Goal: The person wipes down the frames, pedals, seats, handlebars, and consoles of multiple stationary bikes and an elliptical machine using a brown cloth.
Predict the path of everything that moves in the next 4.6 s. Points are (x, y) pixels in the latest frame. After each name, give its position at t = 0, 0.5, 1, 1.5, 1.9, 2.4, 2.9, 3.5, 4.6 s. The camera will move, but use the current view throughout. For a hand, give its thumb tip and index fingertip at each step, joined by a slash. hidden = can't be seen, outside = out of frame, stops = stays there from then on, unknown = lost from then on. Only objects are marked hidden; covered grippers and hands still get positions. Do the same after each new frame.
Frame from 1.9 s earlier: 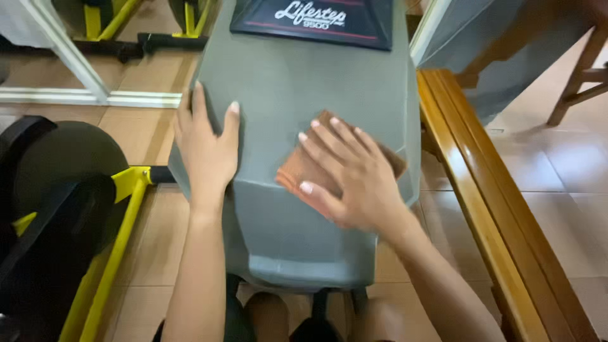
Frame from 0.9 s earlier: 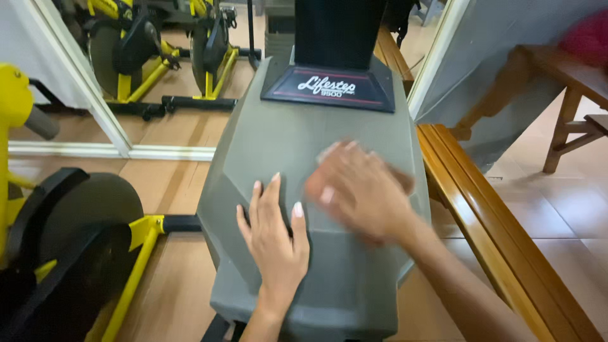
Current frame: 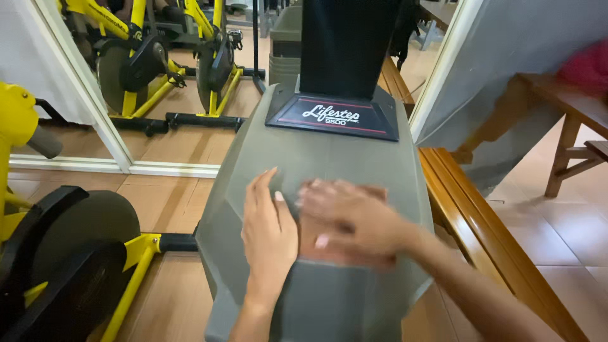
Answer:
folded brown cloth: (345, 222) (367, 215) (386, 199) (390, 190) (351, 205) (358, 179) (327, 189) (308, 196) (269, 155)
left hand: (274, 195)/(274, 167) (268, 198)/(270, 174) (285, 202)/(284, 183) (280, 207)/(287, 190) (276, 209)/(284, 193) (277, 208)/(284, 191) (260, 208)/(263, 194) (225, 220)/(213, 196) (199, 232)/(188, 211)
right hand: (311, 244)/(298, 203) (342, 223)/(343, 180) (349, 196)/(356, 175) (352, 188)/(363, 153) (324, 204)/(320, 164) (332, 171)/(337, 138) (298, 200)/(290, 162) (272, 211)/(267, 172) (232, 174)/(231, 145)

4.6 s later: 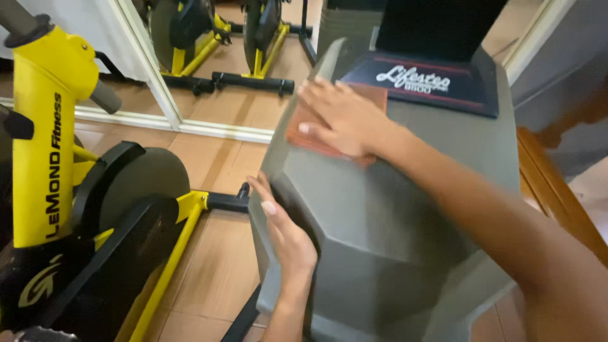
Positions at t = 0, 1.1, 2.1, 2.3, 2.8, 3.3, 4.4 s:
folded brown cloth: (337, 122) (386, 146) (306, 174) (300, 191) (284, 192) (279, 217) (278, 231)
left hand: (262, 204)/(247, 178) (269, 193)/(255, 171) (221, 223)/(223, 196) (207, 224)/(224, 199) (193, 256)/(209, 234) (192, 257)/(205, 234) (191, 273)/(205, 247)
right hand: (296, 140)/(294, 107) (336, 151)/(345, 108) (266, 193)/(274, 178) (269, 216)/(267, 190) (253, 222)/(255, 188) (248, 229)/(246, 196) (259, 239)/(252, 208)

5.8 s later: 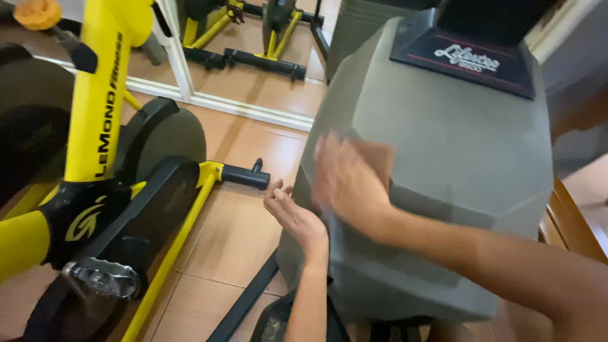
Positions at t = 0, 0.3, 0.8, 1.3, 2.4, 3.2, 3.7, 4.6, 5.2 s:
folded brown cloth: (353, 173) (342, 187) (348, 181) (362, 190) (418, 254) (408, 234) (400, 236) (424, 254) (412, 213)
left hand: (273, 190)/(281, 183) (272, 190)/(279, 182) (270, 191)/(278, 182) (275, 189)/(280, 180) (283, 188)/(288, 176) (318, 178)/(329, 180) (321, 176)/(332, 200) (322, 175)/(335, 198) (322, 174)/(333, 195)
right hand: (328, 192)/(319, 162) (320, 196)/(313, 173) (324, 198)/(313, 168) (336, 211)/(328, 181) (390, 263)/(379, 238) (381, 255)/(363, 237) (383, 251)/(368, 225) (408, 261)/(390, 241) (377, 228)/(374, 195)

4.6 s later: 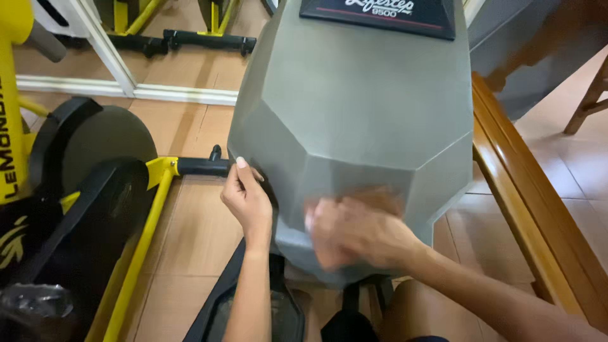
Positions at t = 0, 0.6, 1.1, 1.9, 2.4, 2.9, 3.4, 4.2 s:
folded brown cloth: (353, 226) (342, 186) (402, 206) (466, 166) (451, 178) (464, 179) (478, 167) (478, 177)
left hand: (239, 163)/(259, 184) (239, 161)/(258, 181) (340, 175)/(331, 163) (391, 197)/(373, 161) (397, 201)/(375, 162) (400, 201)/(378, 160) (401, 202)/(378, 159) (404, 205)/(380, 161)
right hand: (340, 236)/(318, 219) (310, 206)/(300, 174) (387, 210)/(416, 183) (453, 161)/(488, 133) (431, 182)/(465, 149) (445, 180)/(475, 154) (466, 159)/(491, 140) (476, 165)/(492, 149)

